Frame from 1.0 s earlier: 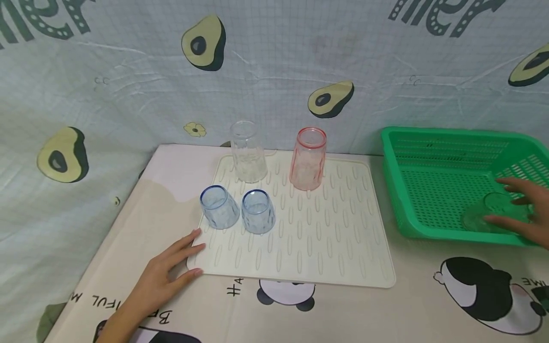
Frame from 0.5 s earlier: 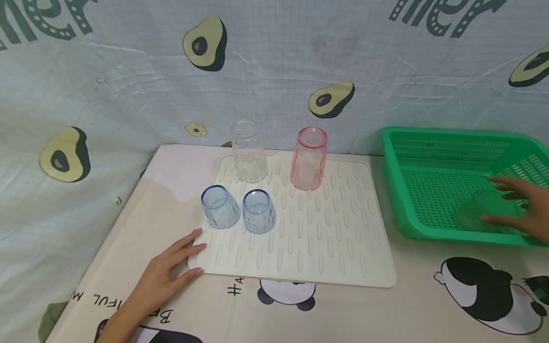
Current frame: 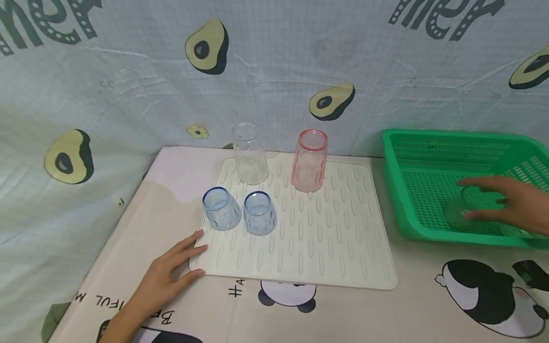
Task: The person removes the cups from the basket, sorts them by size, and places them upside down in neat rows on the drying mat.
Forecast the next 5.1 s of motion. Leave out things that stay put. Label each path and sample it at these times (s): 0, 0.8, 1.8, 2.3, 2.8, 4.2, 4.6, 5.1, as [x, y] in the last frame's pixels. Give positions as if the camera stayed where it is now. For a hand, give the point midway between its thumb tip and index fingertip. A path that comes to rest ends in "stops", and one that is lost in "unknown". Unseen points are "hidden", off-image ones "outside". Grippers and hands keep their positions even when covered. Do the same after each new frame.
small green glass: [468, 207] [465, 190] [369, 194] [342, 206] [344, 204] [327, 202] [313, 200] [303, 210]
left hand: [203, 260] [191, 242] [317, 213] [321, 201] [328, 196] [199, 219] [193, 235] [202, 250]
right hand: [456, 201] [461, 188] [379, 196] [353, 208] [343, 211] [326, 205] [311, 202] [300, 210]

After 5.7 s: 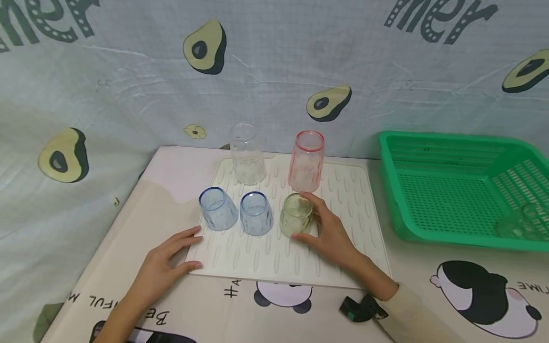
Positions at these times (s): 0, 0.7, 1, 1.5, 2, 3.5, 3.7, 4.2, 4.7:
right hand: [293, 216] [292, 218] [292, 218] [292, 217] [294, 215] [521, 202] [525, 206] [512, 212] [511, 216]

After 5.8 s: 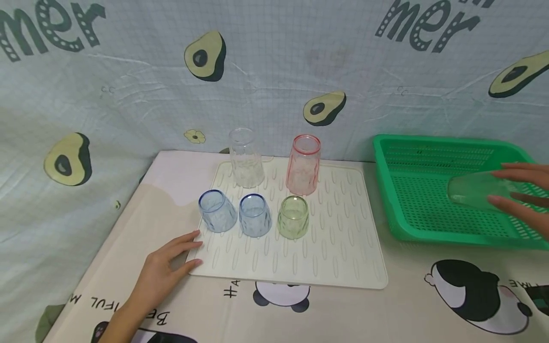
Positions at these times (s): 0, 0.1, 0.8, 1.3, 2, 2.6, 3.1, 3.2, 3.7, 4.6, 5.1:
small green glass: [480, 191] [476, 189] [430, 188] [356, 208] [310, 228] [312, 226] [318, 230] [320, 228] [347, 207] [339, 218] [335, 221]
left hand: [198, 254] [198, 255] [207, 253] [265, 242] [292, 228] [300, 220] [307, 221] [303, 220] [218, 245] [204, 250] [203, 250]
right hand: [491, 180] [487, 178] [438, 187] [366, 212] [324, 227] [313, 233] [310, 239] [313, 236] [344, 211] [336, 221] [331, 223]

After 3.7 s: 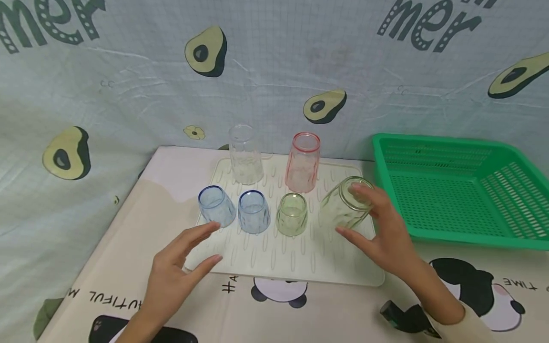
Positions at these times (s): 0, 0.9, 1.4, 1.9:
small green glass: [347, 205] [338, 217] [334, 219] hidden
left hand: [217, 242] [203, 246] [201, 246] unknown
right hand: [343, 209] [334, 219] [330, 221] unknown

